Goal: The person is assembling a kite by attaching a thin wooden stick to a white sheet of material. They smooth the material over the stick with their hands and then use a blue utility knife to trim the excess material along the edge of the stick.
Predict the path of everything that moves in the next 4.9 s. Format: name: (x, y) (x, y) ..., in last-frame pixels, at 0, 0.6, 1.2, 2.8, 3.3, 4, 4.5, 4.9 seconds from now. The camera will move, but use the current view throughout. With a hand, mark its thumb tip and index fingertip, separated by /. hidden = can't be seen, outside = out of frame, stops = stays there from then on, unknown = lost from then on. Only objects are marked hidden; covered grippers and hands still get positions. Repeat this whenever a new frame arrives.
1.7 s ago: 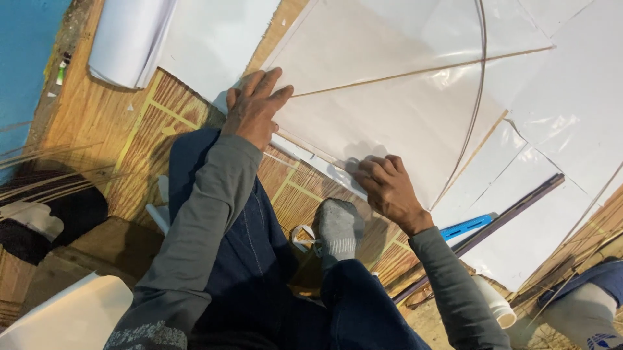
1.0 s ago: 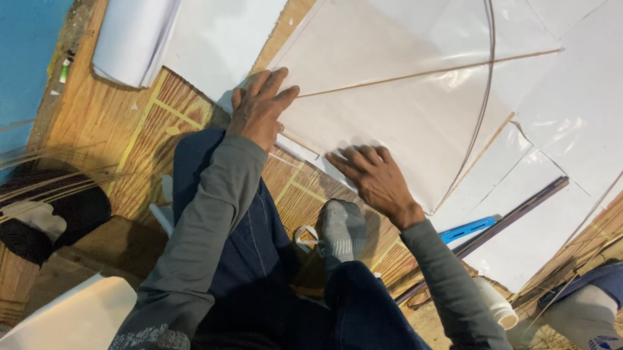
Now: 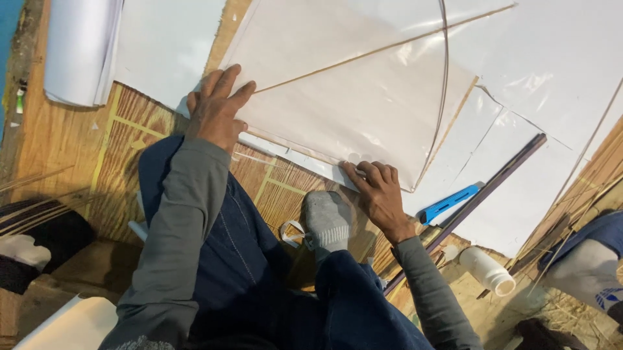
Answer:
left hand: (244, 126)/(253, 89) (244, 127)/(252, 89) (239, 113)/(244, 81) (212, 109)/(201, 62) (214, 97)/(198, 54) (222, 92)/(194, 33) stops
right hand: (357, 184)/(343, 165) (341, 184)/(336, 163) (485, 272)/(502, 290) unknown

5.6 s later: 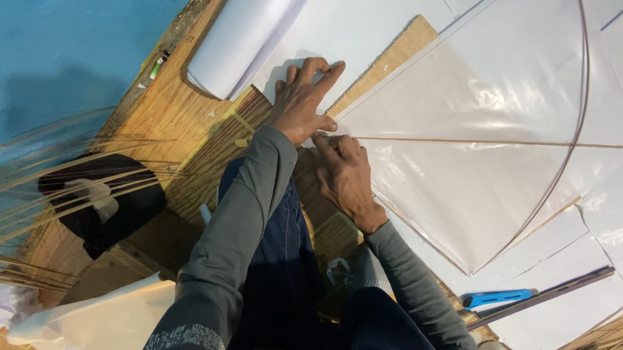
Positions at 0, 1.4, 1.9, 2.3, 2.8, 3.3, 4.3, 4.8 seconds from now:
right hand: (324, 161)/(315, 135) (331, 173)/(330, 147) (337, 180)/(339, 151) (349, 190)/(351, 161) (356, 197)/(354, 168) (357, 198)/(354, 165) (364, 203)/(358, 175) (368, 208)/(363, 182)

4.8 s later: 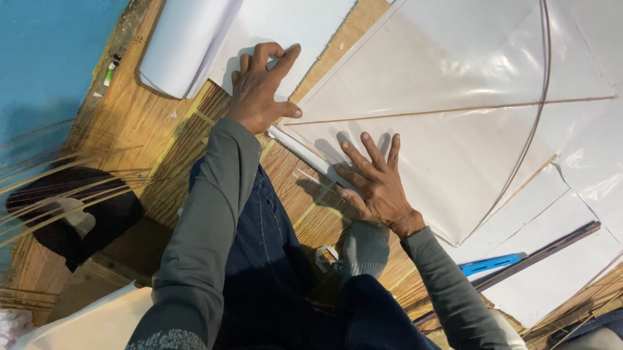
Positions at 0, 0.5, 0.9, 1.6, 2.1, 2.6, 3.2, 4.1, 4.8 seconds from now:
translucent white kite with thin stick frame: (446, 111) (446, 111) (446, 111) (446, 111) (446, 111) (446, 111) (448, 109) (429, 89) (421, 83)
left hand: (299, 105)/(295, 52) (299, 106)/(295, 51) (292, 97)/(296, 51) (300, 110)/(298, 53) (291, 119)/(283, 68) (406, 217)/(431, 207) (419, 218)/(418, 213) (432, 205)/(433, 199) (437, 199)/(433, 197)
right hand: (340, 191)/(334, 166) (340, 192)/(335, 165) (289, 165)/(281, 129) (354, 207)/(351, 175) (438, 242)/(464, 232) (452, 245)/(497, 239) (448, 245)/(489, 239) (470, 225)/(506, 218) (480, 223)/(506, 213)

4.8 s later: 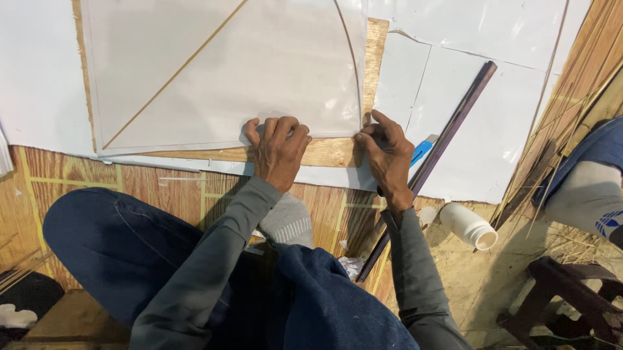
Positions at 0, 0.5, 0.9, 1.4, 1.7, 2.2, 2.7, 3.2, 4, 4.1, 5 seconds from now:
translucent white kite with thin stick frame: (222, 34) (221, 34) (219, 37) (219, 37) (219, 37) (219, 37) (219, 37) (220, 35) (209, 46) stops
left hand: (309, 136)/(302, 136) (306, 135)/(303, 136) (303, 133)/(303, 134) (289, 142)/(285, 132) (280, 136)/(279, 128) (279, 136)/(278, 129) (279, 136)/(277, 127) (270, 147)/(263, 127) (251, 135)/(250, 127) (251, 135)/(250, 127) (211, 122)/(208, 110)
right hand: (358, 136)/(373, 112) (355, 131)/(385, 103) (379, 99)/(401, 74) (331, 91)/(350, 55) (330, 89)/(347, 54) (304, 85)/(333, 50) (316, 87)/(339, 49) (334, 69)/(358, 27) (275, 170)/(267, 143) (273, 170)/(265, 141) (333, 131)/(351, 95)

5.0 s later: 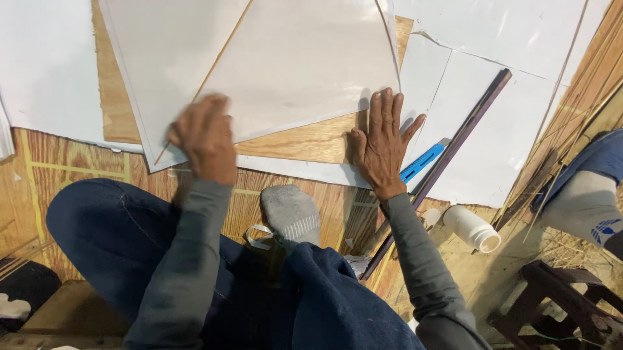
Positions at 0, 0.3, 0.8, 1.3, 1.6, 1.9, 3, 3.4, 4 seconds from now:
translucent white kite with thin stick frame: (234, 34) (236, 31) (238, 27) (257, 17) (260, 22) (259, 24) (256, 24) (257, 29) (256, 22)
left hand: (229, 114)/(229, 102) (194, 103)/(194, 99) (193, 95)/(197, 94) (239, 63)/(236, 62) (287, 130)/(274, 96) (290, 121)/(276, 96) (279, 124)/(269, 98) (259, 148)/(244, 126) (253, 144)/(244, 127)
right hand: (352, 130)/(373, 95) (337, 145)/(351, 112) (324, 153)/(334, 121) (300, 150)/(303, 118) (299, 145)/(299, 111) (307, 137)/(312, 100) (360, 71)/(381, 26) (292, 166)/(282, 134) (284, 167)/(267, 143)

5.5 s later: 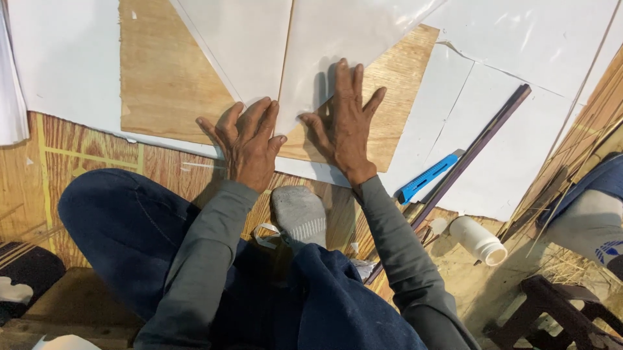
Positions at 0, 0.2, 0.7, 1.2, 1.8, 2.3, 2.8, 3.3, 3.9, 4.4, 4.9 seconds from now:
left hand: (284, 140)/(276, 107) (284, 139)/(276, 109) (280, 134)/(277, 106) (276, 133)/(275, 111) (275, 140)/(271, 116) (272, 139)/(271, 114) (271, 139)/(262, 108) (268, 143)/(262, 111) (266, 142)/(259, 109) (206, 139)/(188, 110) (269, 129)/(234, 100)
right hand: (302, 114)/(340, 69) (325, 91)/(376, 47) (301, 100)/(360, 51) (314, 96)/(363, 55) (275, 134)/(318, 80) (274, 133)/(317, 81) (267, 140)/(312, 83) (299, 110)/(358, 47) (314, 95)/(338, 59) (208, 116)/(210, 70) (247, 108)/(252, 60)

